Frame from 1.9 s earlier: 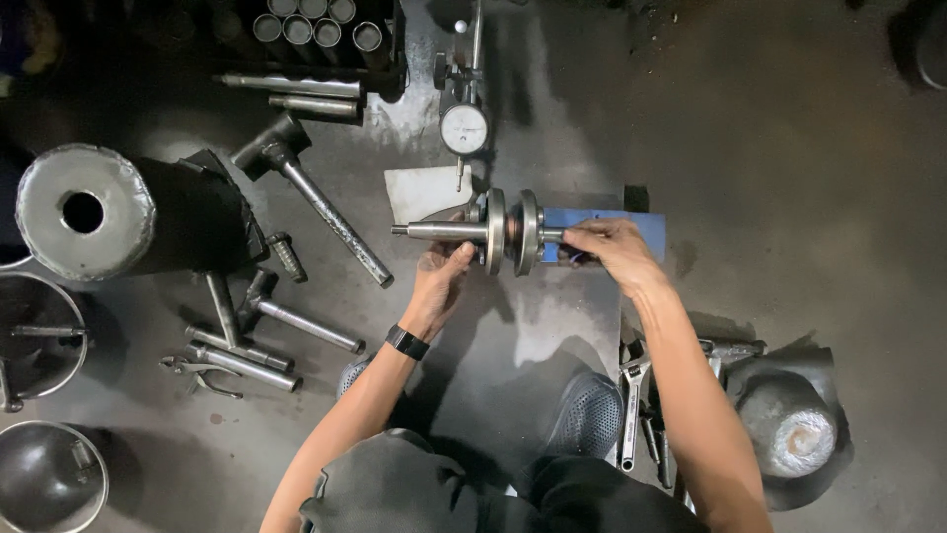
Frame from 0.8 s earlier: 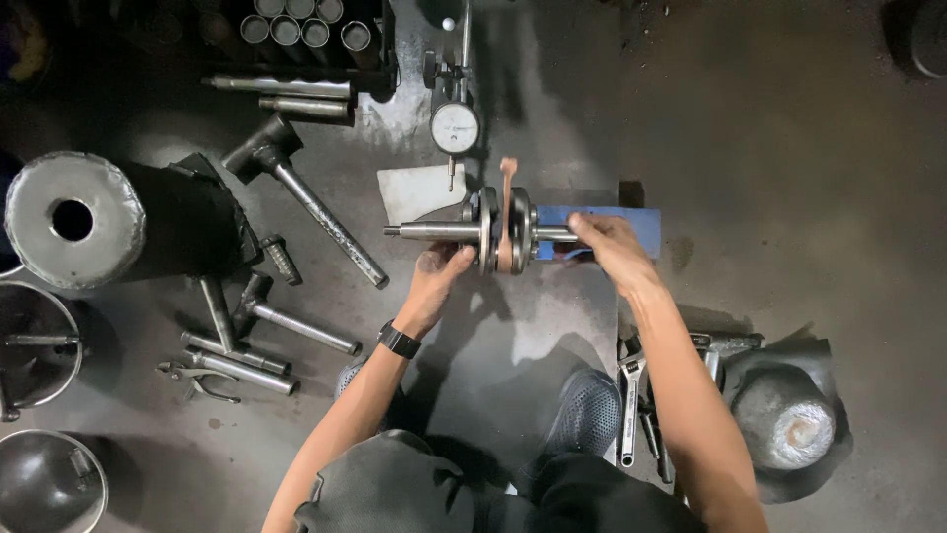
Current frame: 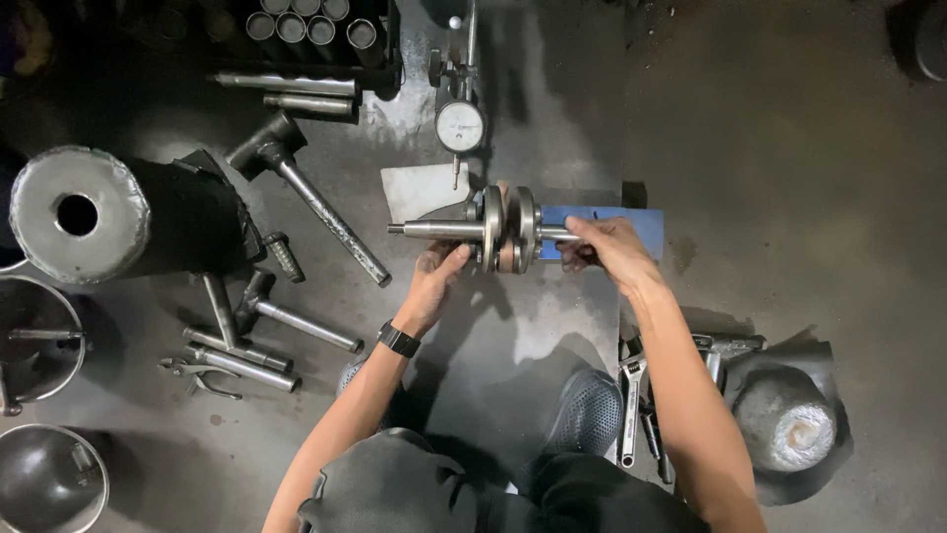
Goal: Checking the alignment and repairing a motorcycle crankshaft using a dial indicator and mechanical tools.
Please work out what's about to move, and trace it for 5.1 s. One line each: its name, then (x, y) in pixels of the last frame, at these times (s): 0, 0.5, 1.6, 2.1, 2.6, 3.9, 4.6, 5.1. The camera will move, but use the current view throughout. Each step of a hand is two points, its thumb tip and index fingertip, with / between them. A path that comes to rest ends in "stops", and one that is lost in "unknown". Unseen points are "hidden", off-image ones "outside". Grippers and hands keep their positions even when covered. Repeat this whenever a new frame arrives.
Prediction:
steel crankshaft with copper connecting rod: (507, 230) (507, 232) (510, 233) (507, 232) (509, 233) (519, 237) (542, 267) (560, 278)
dial indicator on magnetic stand: (460, 116) (460, 116) (460, 116) (460, 116) (460, 116) (460, 116) (460, 116) (475, 133)
left hand: (464, 251)/(466, 237) (475, 258)/(468, 232) (477, 261)/(471, 234) (465, 253)/(465, 233) (466, 253)/(463, 231) (459, 243)/(463, 225) (436, 164)/(456, 173) (486, 168)/(492, 165)
right hand: (570, 223)/(564, 236) (573, 221)/(563, 232) (571, 225)/(567, 238) (606, 203)/(582, 209) (576, 246)/(570, 229) (597, 246)/(619, 234) (627, 244)/(620, 242) (620, 265)/(611, 258)

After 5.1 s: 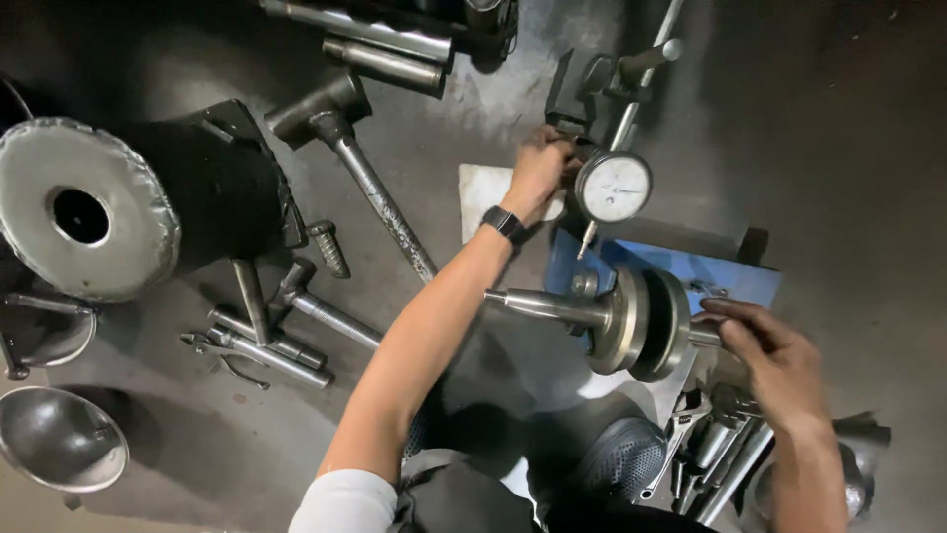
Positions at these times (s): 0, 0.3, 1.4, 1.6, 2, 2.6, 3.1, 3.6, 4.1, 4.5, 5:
steel crankshaft with copper connecting rod: (639, 321) (641, 319) (632, 306) (628, 306) (629, 296) (624, 299) (619, 301) (620, 300) (626, 296) stops
dial indicator on magnetic stand: (611, 167) (610, 160) (577, 193) (570, 193) (567, 182) (574, 198) (569, 193) (570, 194) (570, 185) (569, 180) (566, 178)
left hand: (568, 146)/(574, 141) (567, 152)/(554, 62) (539, 143)/(526, 62) (530, 144)/(525, 62) (515, 164)/(510, 143) (573, 136)/(583, 150) (570, 134)/(574, 150) (580, 129)/(570, 162) (584, 123)/(589, 139) stops
right hand: (724, 333)/(712, 316) (721, 337)/(711, 322) (712, 321)/(713, 300) (708, 319)/(709, 299) (712, 309)/(711, 292) (706, 312)/(706, 294) (703, 311)/(703, 293) (700, 311)/(701, 292) (708, 306)/(707, 291) stops

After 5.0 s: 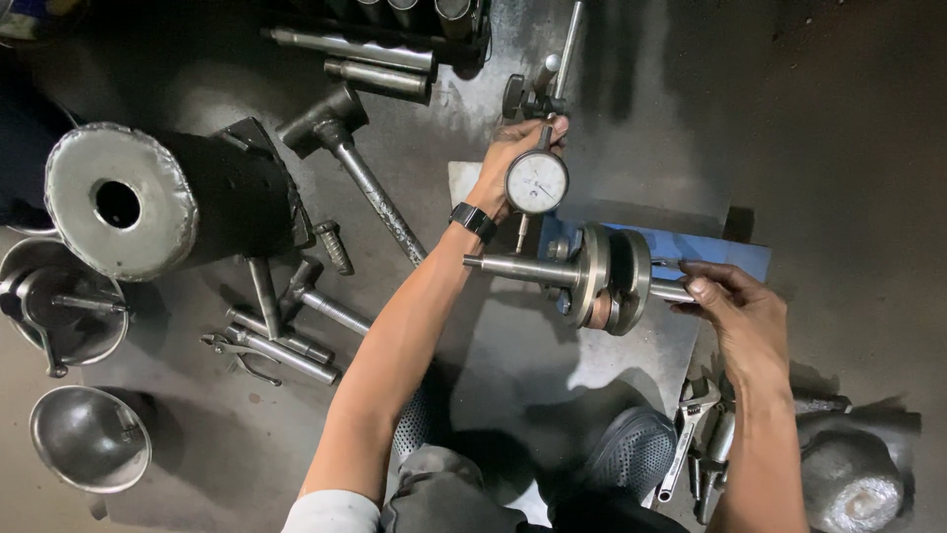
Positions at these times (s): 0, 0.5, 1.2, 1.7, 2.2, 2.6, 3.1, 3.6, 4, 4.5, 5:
left hand: (561, 122)/(562, 142) (489, 142)/(527, 146) (515, 168)/(508, 78) (529, 150)/(508, 77) (530, 155)/(511, 79) stops
right hand: (686, 282)/(689, 270) (698, 277)/(681, 274) (699, 280)/(677, 296) (688, 288)/(677, 311) (680, 307)/(676, 307) (697, 303)/(681, 298) (677, 312)/(680, 291) (690, 302)/(681, 301) (685, 310)/(679, 281) (696, 299)/(680, 310) (685, 312)/(676, 282)

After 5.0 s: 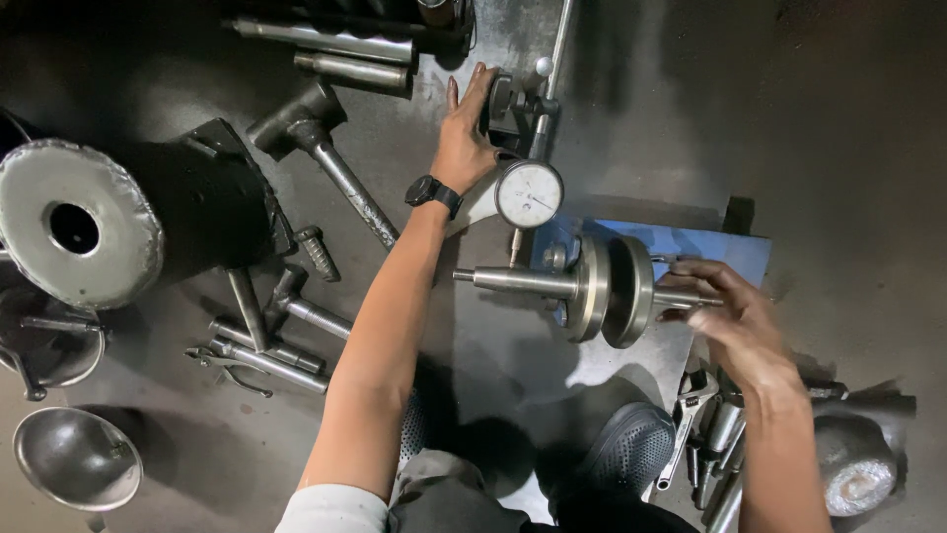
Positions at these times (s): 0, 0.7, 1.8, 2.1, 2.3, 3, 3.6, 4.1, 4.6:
steel crankshaft with copper connecting rod: (611, 289) (608, 286) (613, 318) (676, 392) outside outside outside outside outside
left hand: (521, 147)/(492, 65) (512, 170)/(481, 78) (531, 296)/(542, 295) (640, 388)/(717, 380) (910, 532)/(906, 488) outside outside outside outside/(912, 442)
right hand: (686, 314)/(676, 279) (675, 316)/(678, 282) (795, 334)/(729, 309) (757, 361)/(685, 306) outside/(905, 407) (857, 508)/(880, 430) outside outside outside

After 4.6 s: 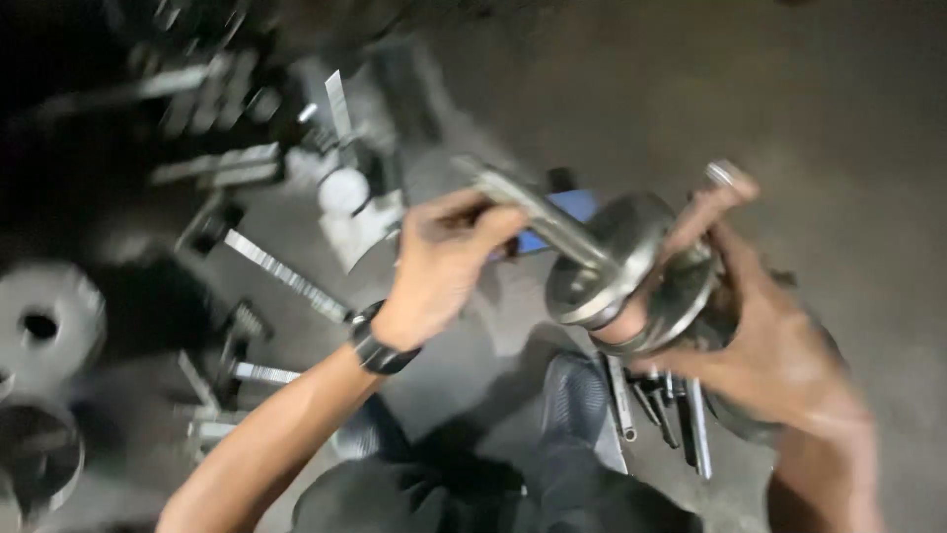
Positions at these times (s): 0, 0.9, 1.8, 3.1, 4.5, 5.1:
steel crankshaft with copper connecting rod: (633, 281) (433, 255) (457, 272) (452, 270) (443, 317) (780, 351)
left hand: (530, 230)/(536, 228) (361, 280)/(372, 279) (420, 300)/(407, 269) (413, 295)/(402, 266) (344, 266)/(392, 260) (796, 338)/(800, 280)
right hand: (644, 352)/(700, 225) (479, 255)/(471, 232) (519, 247)/(523, 271) (510, 267)/(509, 253) (494, 293)/(474, 231) (760, 352)/(794, 352)

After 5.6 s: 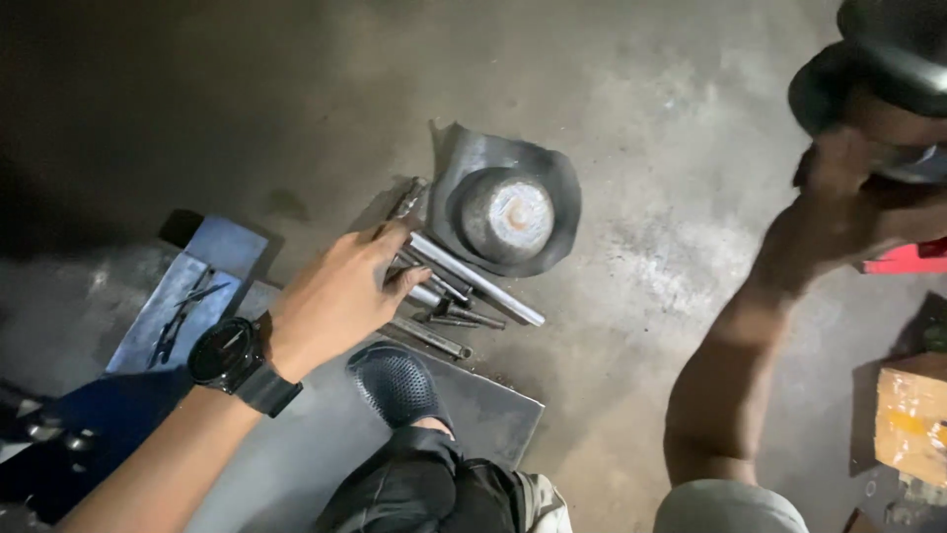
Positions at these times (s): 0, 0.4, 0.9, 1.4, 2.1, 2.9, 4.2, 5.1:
steel crankshaft with copper connecting rod: (880, 71) (505, 191) outside (21, 477) (75, 439) (110, 421) (103, 421) (98, 425)
left hand: (420, 275)/(403, 225) (312, 309)/(295, 261) outside outside (68, 514)/(80, 492) (85, 495)/(54, 473) (79, 497)/(69, 465) (91, 489)/(78, 462)
right hand: (561, 189)/(603, 150) (481, 217)/(519, 157) (110, 438)/outside (54, 438)/(26, 421) (96, 412)/(54, 391) (159, 348)/(169, 343) (109, 348)/(159, 350) (147, 383)/(125, 358)

